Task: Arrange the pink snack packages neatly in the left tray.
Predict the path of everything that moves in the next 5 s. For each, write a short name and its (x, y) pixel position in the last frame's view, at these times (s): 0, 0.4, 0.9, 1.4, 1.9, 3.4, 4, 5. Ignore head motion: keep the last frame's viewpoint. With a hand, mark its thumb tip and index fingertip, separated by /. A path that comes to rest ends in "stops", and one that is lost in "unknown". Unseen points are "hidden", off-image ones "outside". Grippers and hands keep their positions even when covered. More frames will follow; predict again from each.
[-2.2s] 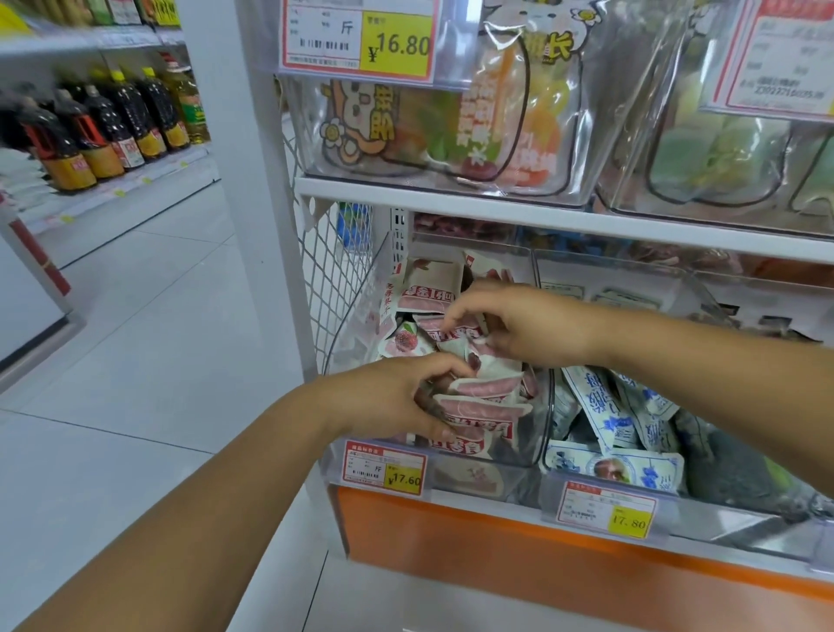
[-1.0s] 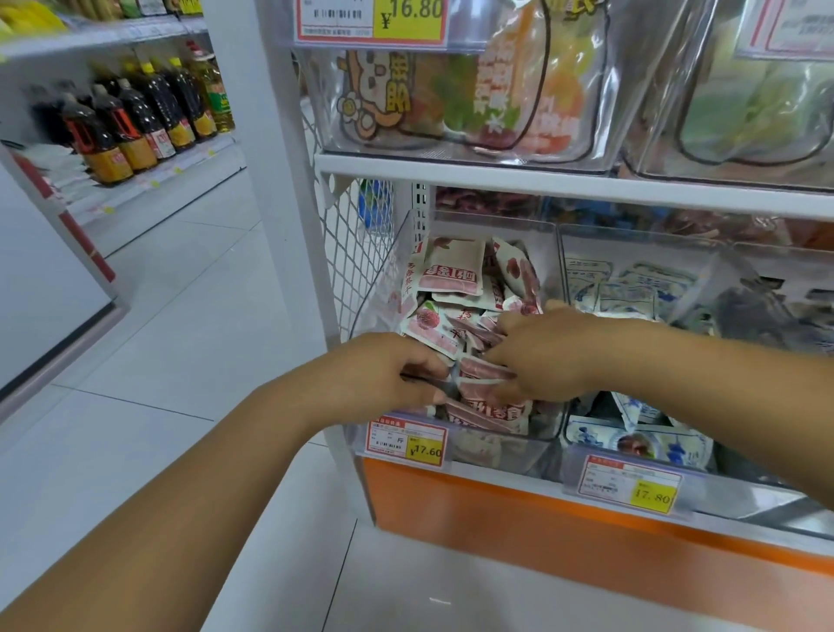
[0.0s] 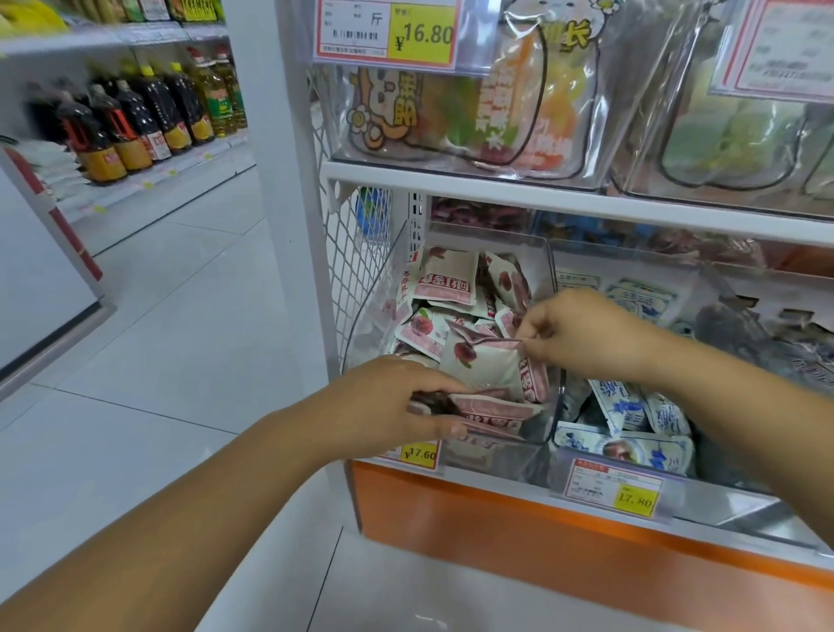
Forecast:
pink and white snack packet: (482, 362) (480, 350) (464, 297) (415, 342) (470, 316) (482, 344) (503, 363) (509, 361)
pink and white snack packet: (532, 375) (537, 372) (542, 364) (502, 357) (485, 318) (495, 341) hidden hidden
left hand: (469, 423)/(481, 386) (460, 361)/(449, 325) (435, 292)/(433, 299) (423, 345)/(400, 247) (462, 339)/(448, 274) (452, 380)/(475, 321) (440, 348)/(458, 329) (443, 383)/(440, 352)
right hand: (518, 342)/(526, 356) (518, 330)/(514, 337) (529, 331)/(514, 285) (484, 335)/(486, 330) (475, 320)/(478, 280) (480, 369)/(485, 325) (510, 346)/(478, 347) (494, 369)/(485, 338)

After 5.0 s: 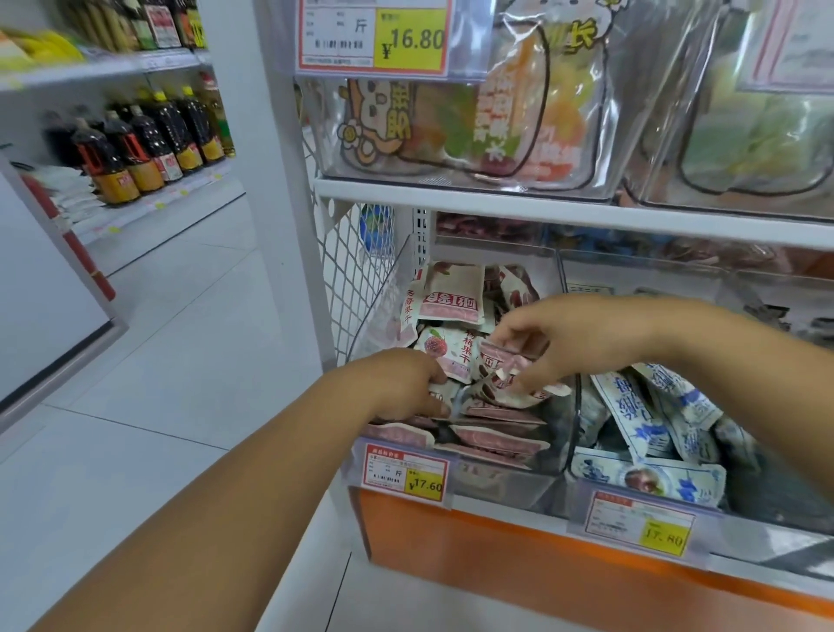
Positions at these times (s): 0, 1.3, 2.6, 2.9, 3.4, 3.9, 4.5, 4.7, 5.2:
pink and white snack packet: (447, 352) (441, 361) (411, 371) (409, 377) (396, 366) (424, 359) hidden hidden hidden
pink and white snack packet: (452, 292) (452, 292) (452, 292) (452, 292) (452, 292) (448, 299) (425, 334) (432, 350) (458, 345)
left hand: (449, 404)/(446, 371) (440, 438)/(449, 399) (386, 439)/(408, 421) (381, 441)/(406, 427) (402, 439)/(416, 365) (467, 447)/(446, 366) (423, 362)/(439, 364) (404, 339)/(438, 356) (437, 385)/(443, 350)
right hand: (502, 391)/(493, 358) (448, 346)/(434, 333) (396, 392)/(396, 353) (414, 412)/(422, 373) (397, 401)/(409, 361) (454, 303)/(435, 303) (472, 328)/(444, 316) (476, 374)/(449, 361) (475, 339)/(480, 296)

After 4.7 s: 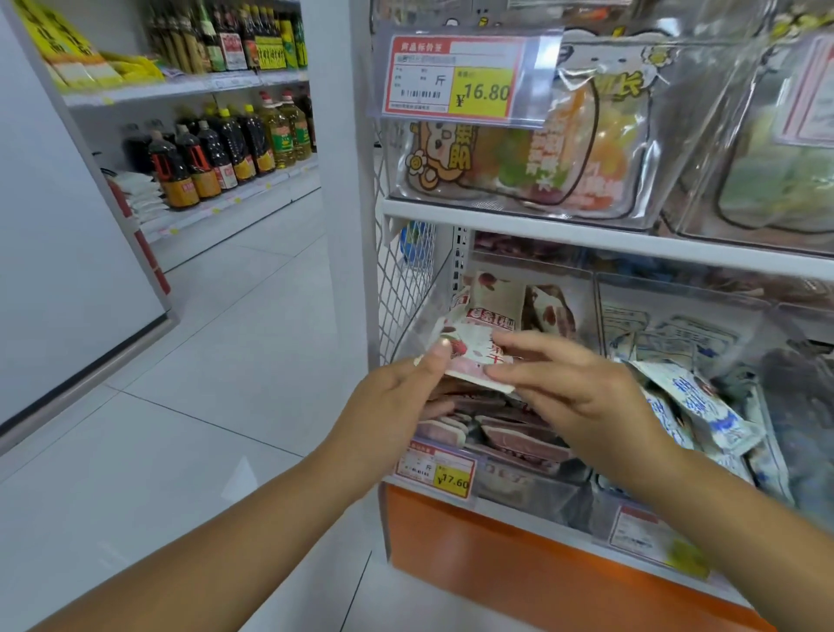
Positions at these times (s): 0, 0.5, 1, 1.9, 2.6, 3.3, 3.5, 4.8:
pink and white snack packet: (474, 354) (512, 360) (453, 372) (441, 340) (425, 352) (428, 362) (425, 359) (439, 368)
left hand: (450, 344)/(478, 362) (475, 389)/(482, 357) (470, 430)/(479, 364) (507, 442)/(486, 387) (508, 439)/(492, 393) (506, 439)/(492, 393) (506, 439)/(487, 400) (471, 427)/(477, 378)
right hand: (511, 382)/(487, 367) (513, 349)/(519, 310) (463, 379)/(454, 375) (493, 386)/(450, 344) (484, 379)/(445, 335) (496, 340)/(457, 332) (502, 329)/(461, 326) (479, 336)/(458, 331)

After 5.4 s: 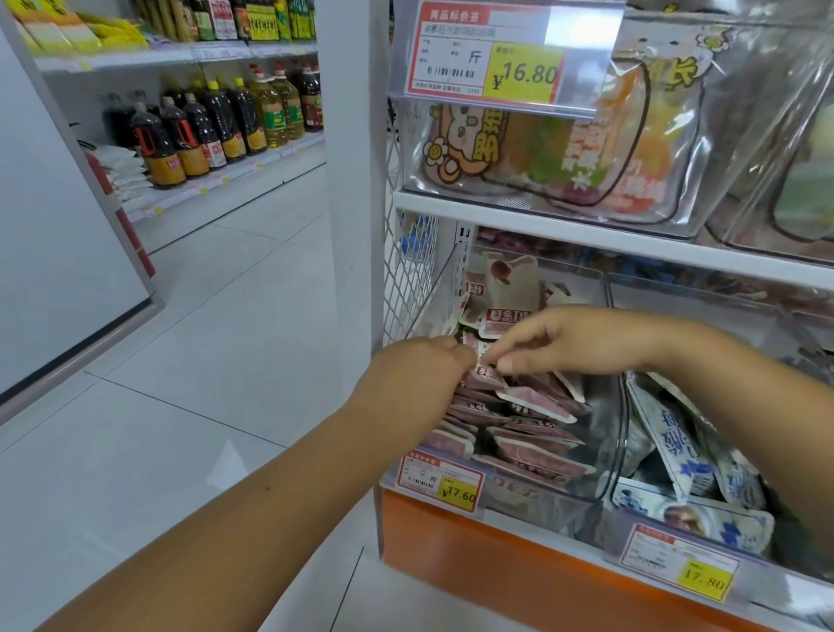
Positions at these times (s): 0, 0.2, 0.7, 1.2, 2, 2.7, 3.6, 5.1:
pink and white snack packet: hidden hidden hidden hidden hidden hidden (484, 328) (530, 362)
left hand: (444, 362)/(475, 347) (450, 372)/(477, 354) (446, 379)/(500, 365) (463, 391)/(490, 373) (471, 381)/(499, 339) (480, 402)/(466, 340) (495, 395)/(466, 313) (499, 383)/(514, 341)
right hand: (497, 366)/(477, 363) (490, 354)/(471, 354) (495, 385)/(458, 341) (488, 355)/(469, 337) (491, 339)/(470, 329) (491, 365)/(501, 372) (499, 329)/(476, 303) (550, 361)/(547, 355)

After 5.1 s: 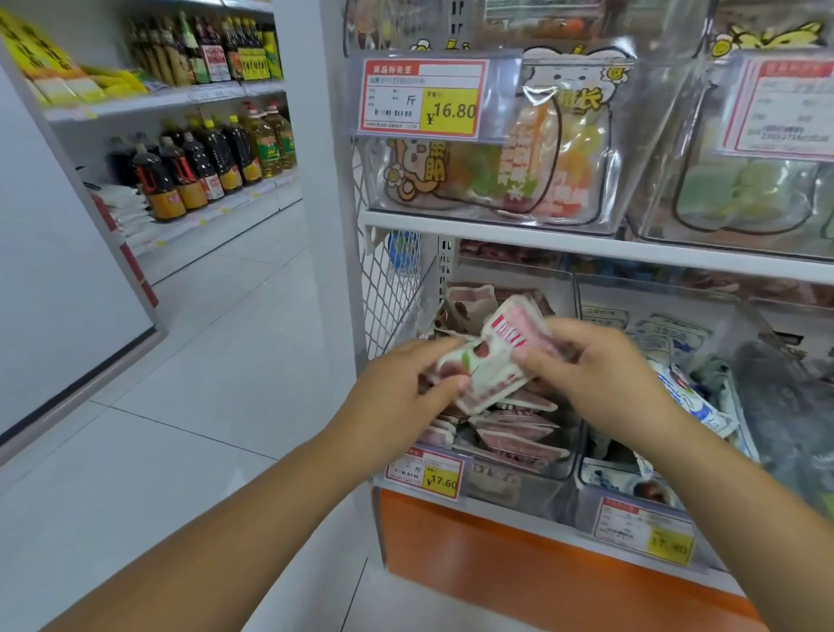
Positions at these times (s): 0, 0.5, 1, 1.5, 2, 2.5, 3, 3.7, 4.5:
pink and white snack packet: (495, 354) (453, 378) (434, 372) (460, 358) hidden hidden hidden hidden hidden
pink and white snack packet: hidden hidden hidden (460, 327) (481, 325) (488, 329) (487, 369) (464, 373) (446, 389)
left hand: (470, 376)/(481, 337) (450, 396)/(450, 335) (457, 409)/(462, 362) (474, 379)/(468, 351) (475, 379)/(468, 340) (465, 341)/(476, 319) (454, 374)/(455, 349) (422, 422)/(438, 395) (436, 417)/(446, 357)
right hand: (513, 352)/(508, 346) (473, 394)/(451, 369) (449, 397)/(443, 399) (461, 345)/(454, 320) (486, 316)/(476, 307) (509, 311)/(504, 296) (500, 362)/(517, 303) (482, 371)/(476, 344) (451, 407)/(445, 406)

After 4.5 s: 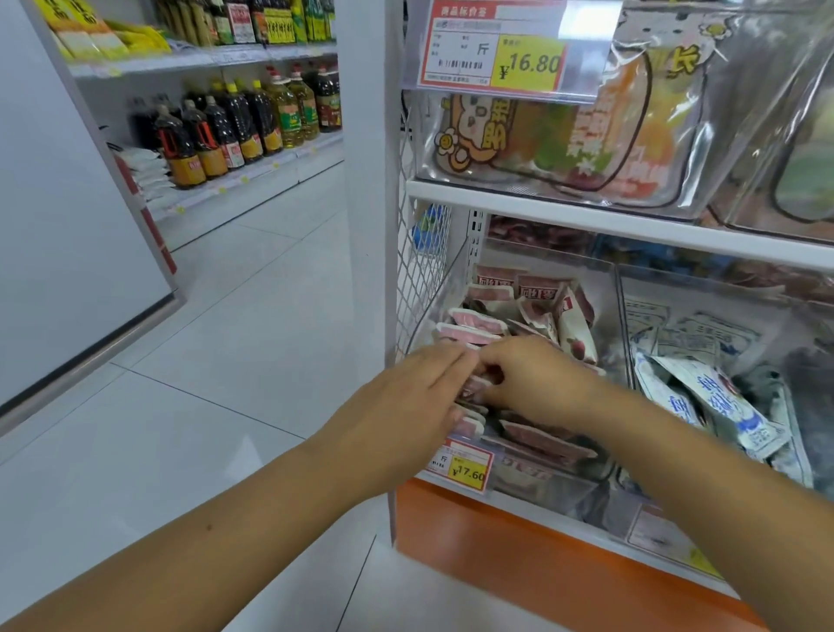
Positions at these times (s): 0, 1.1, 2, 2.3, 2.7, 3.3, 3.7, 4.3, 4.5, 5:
pink and white snack packet: hidden hidden hidden hidden hidden hidden (538, 366) (561, 393) stops
pink and white snack packet: hidden (464, 297) (524, 327) (555, 322) (482, 371) (475, 371) hidden hidden hidden hidden
left hand: (467, 406)/(480, 344) (504, 367)/(499, 326) (506, 343)/(501, 299) (488, 357)/(479, 306) (468, 422)/(480, 400) (476, 401)/(487, 339) (493, 360)/(492, 364) (505, 334)/(501, 301) (505, 335)/(499, 319) (451, 341)/(486, 315)
right hand: (480, 397)/(474, 395) (464, 305)/(458, 307) (554, 327)/(547, 308) (578, 328)/(583, 300) (494, 363)/(481, 344) (481, 355)/(470, 358) (538, 378)/(557, 369) (506, 304)/(496, 307) (505, 289)/(503, 302) (508, 351)/(509, 352)

